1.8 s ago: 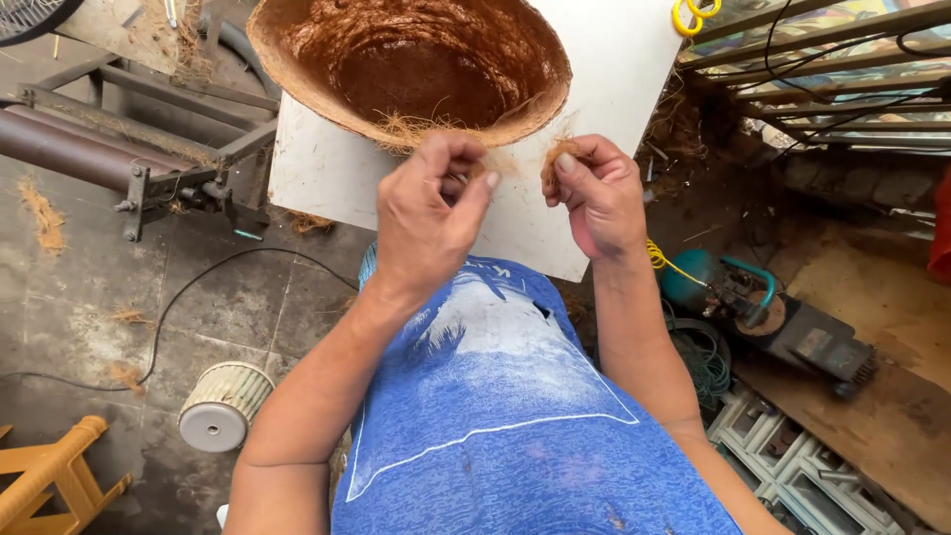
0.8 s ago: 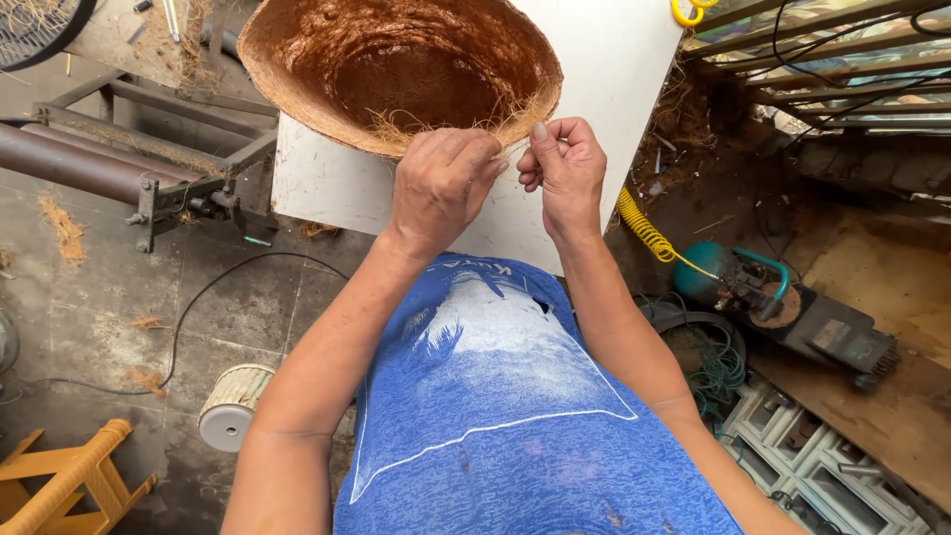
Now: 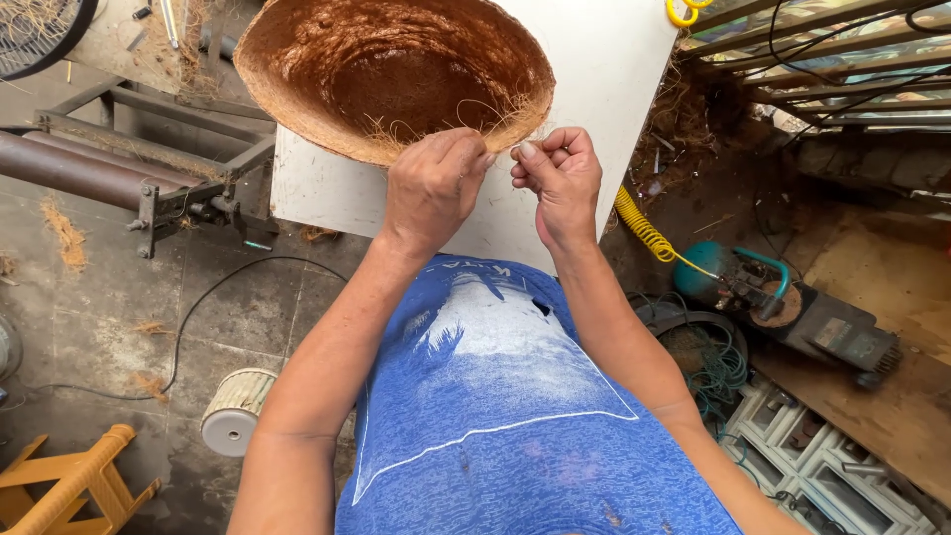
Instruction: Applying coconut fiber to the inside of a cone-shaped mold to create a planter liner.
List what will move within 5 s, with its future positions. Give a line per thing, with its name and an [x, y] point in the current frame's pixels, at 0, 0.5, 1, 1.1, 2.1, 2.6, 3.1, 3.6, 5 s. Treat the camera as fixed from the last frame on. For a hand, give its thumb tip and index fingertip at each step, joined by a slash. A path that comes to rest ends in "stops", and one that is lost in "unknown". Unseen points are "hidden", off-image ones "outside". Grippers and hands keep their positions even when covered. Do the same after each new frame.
coconut fiber tuft: [505, 131] [505, 127] [510, 131] [514, 132] [492, 134] [461, 141] hidden hidden hidden
left hand: [492, 155]/[483, 153] [499, 148]/[490, 144] [502, 166]/[501, 145] [504, 166]/[498, 154] [483, 172]/[485, 130] [351, 226]/[325, 185] [440, 144]/[432, 144] [444, 169]/[449, 173] [451, 181]/[430, 114]
right hand: [524, 143]/[547, 144] [529, 143]/[531, 154] [568, 137]/[569, 103] [543, 139]/[543, 96] [514, 167]/[513, 112] [579, 173]/[581, 178] [483, 159]/[477, 145] [494, 175]/[480, 130] [596, 143]/[591, 141]

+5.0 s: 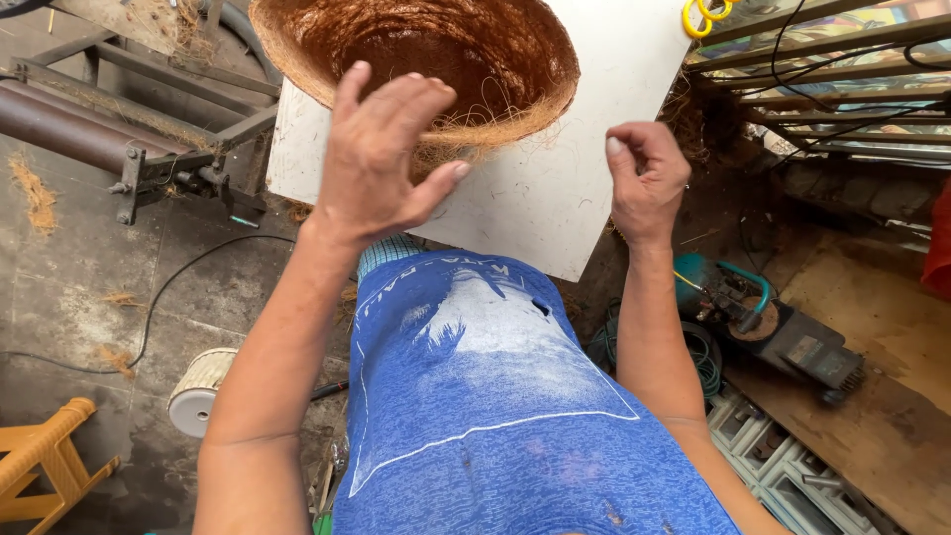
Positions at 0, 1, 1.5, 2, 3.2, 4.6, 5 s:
brown hat-shaped fiber mold: [416, 56] [416, 56] [416, 56] [416, 56] [416, 56] [463, 65] [506, 95]
coconut fiber clump: hidden [424, 208] [413, 199] [389, 180] [401, 189] stops
coconut fiber tuft: hidden hidden hidden [539, 227] [574, 91] hidden hidden
left hand: [475, 163]/[458, 93] [427, 205]/[427, 191] [411, 187]/[410, 185] [380, 170]/[376, 145] [578, 112]/[571, 104] [411, 164]/[384, 138] [398, 151]/[418, 99]
right hand: [615, 140]/[610, 138] [436, 205]/[433, 199] [446, 201]/[447, 194] [545, 225]/[548, 213] [578, 81]/[582, 73] [534, 23]/[532, 11] [579, 144]/[579, 123]

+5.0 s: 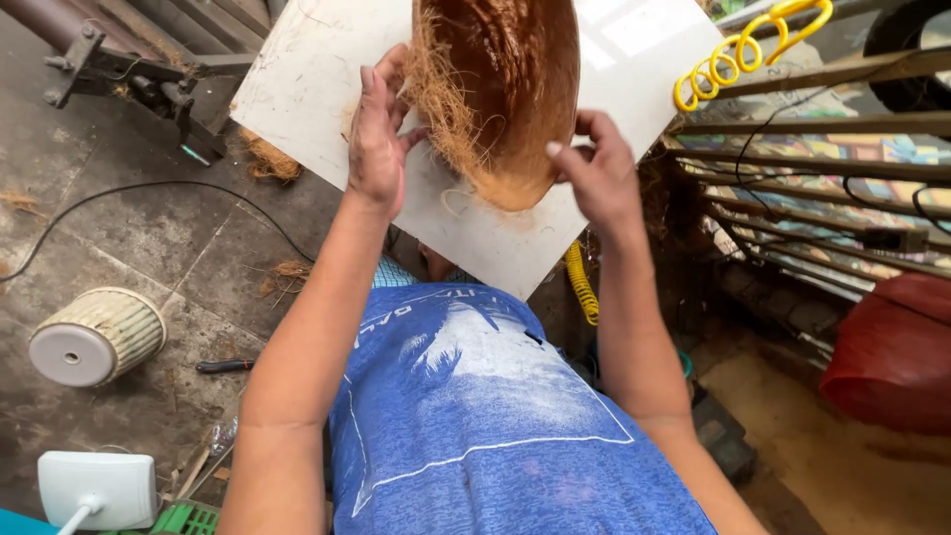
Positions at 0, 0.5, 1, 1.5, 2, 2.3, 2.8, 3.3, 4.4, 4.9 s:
coconut fiber clump: [351, 125] [351, 125] [372, 136] [332, 184] [320, 102] [368, 87] stops
coconut fiber tuft: hidden hidden hidden hidden [436, 260] [513, 304] [534, 195] [519, 193] hidden hidden
left hand: [365, 77]/[404, 46] [340, 81]/[336, 55] [362, 151]/[363, 135] [324, 192]/[338, 183] [323, 116]/[328, 107] [333, 107]/[313, 52] [487, 214]/[490, 201] [520, 205]/[516, 190] [507, 195]/[511, 192] [518, 213]/[514, 196]
right hand: [551, 143]/[556, 125] [528, 164]/[547, 145] [439, 270]/[441, 263] [345, 190]/[338, 176] [442, 254]/[445, 243] [524, 300]/[529, 289] [539, 194]/[544, 181] [521, 195]/[531, 194] [608, 135]/[607, 138] [704, 87]/[706, 75]

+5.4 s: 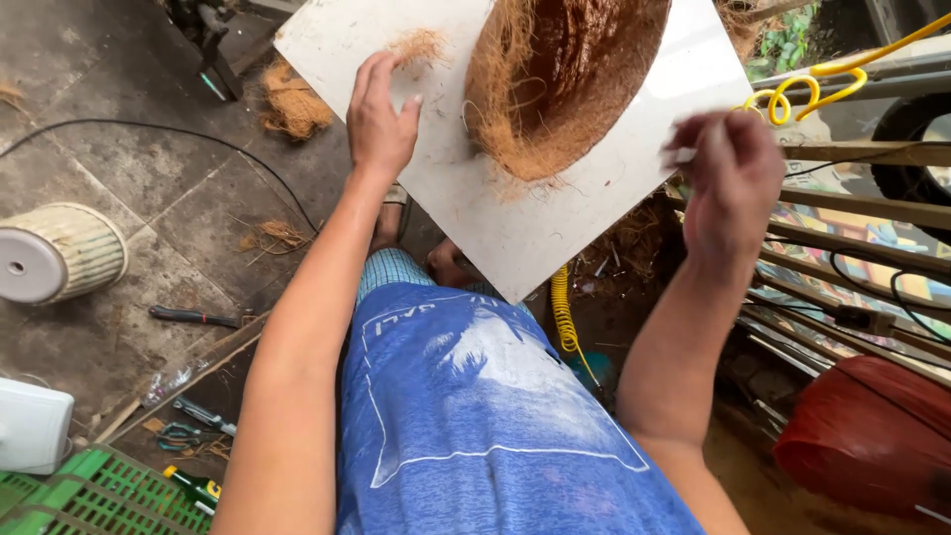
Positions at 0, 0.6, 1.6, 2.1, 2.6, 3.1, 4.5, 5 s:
brown hat-shaped fiber mold: [565, 74] [565, 74] [565, 74] [565, 74] [565, 74] [565, 74] [558, 86] [612, 86]
coconut fiber clump: [419, 48] [364, 87] [415, 72] stops
coconut fiber tuft: hidden hidden [611, 208] [609, 183] [627, 218] [600, 161] [587, 133] hidden
tiny coconut fiber wisp: hidden hidden hidden hidden [585, 234] [536, 261] stops
left hand: [418, 96]/[401, 59] [355, 93]/[359, 89] [376, 43]/outside [577, 221]/[554, 156] [574, 239]/[563, 211] [524, 260]/[520, 247] [563, 151]/[566, 146] [530, 140]/[539, 152]
right hand: [704, 124]/[696, 132] [347, 117]/[352, 40] [638, 202]/[648, 203] [621, 174]/[624, 169] [636, 203]/[635, 200] [606, 162]/[601, 156] [599, 132]/[606, 99] [574, 187]/[579, 166]

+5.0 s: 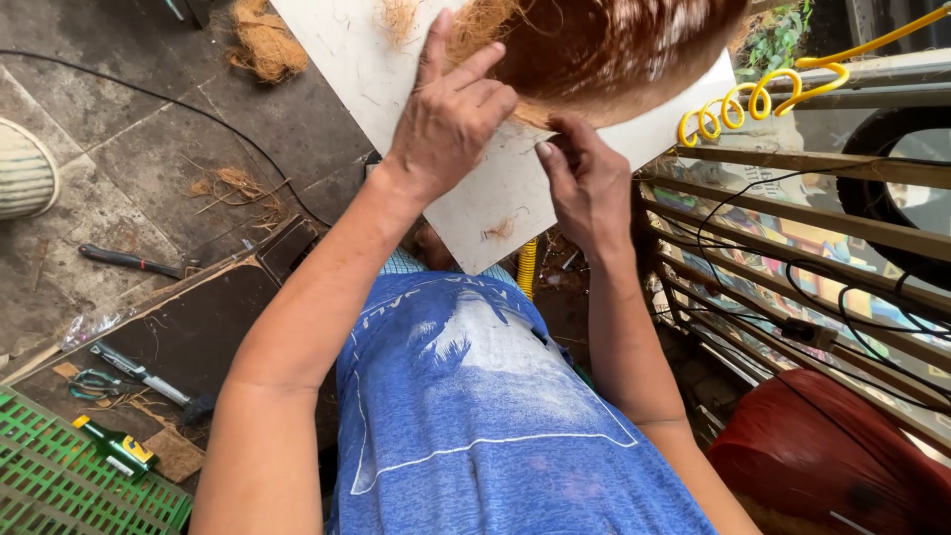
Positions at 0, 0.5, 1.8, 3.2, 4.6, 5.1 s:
brown hat-shaped fiber mold: [594, 45] [571, 23] [578, 8] stops
coconut fiber clump: [397, 19] [397, 19] [408, 29] [454, 62] [550, 90] [557, 86]
left hand: [499, 88]/[507, 103] [476, 62]/[483, 75] [404, 27]/[401, 28] [463, 39]/[458, 12] [546, 105]/[552, 81] [540, 84]/[536, 82]
right hand: [540, 145]/[548, 124] [515, 92]/[523, 76] [462, 205]/[463, 195] [715, 88]/[709, 106] [566, 92]/[574, 90] [588, 84]/[592, 84]

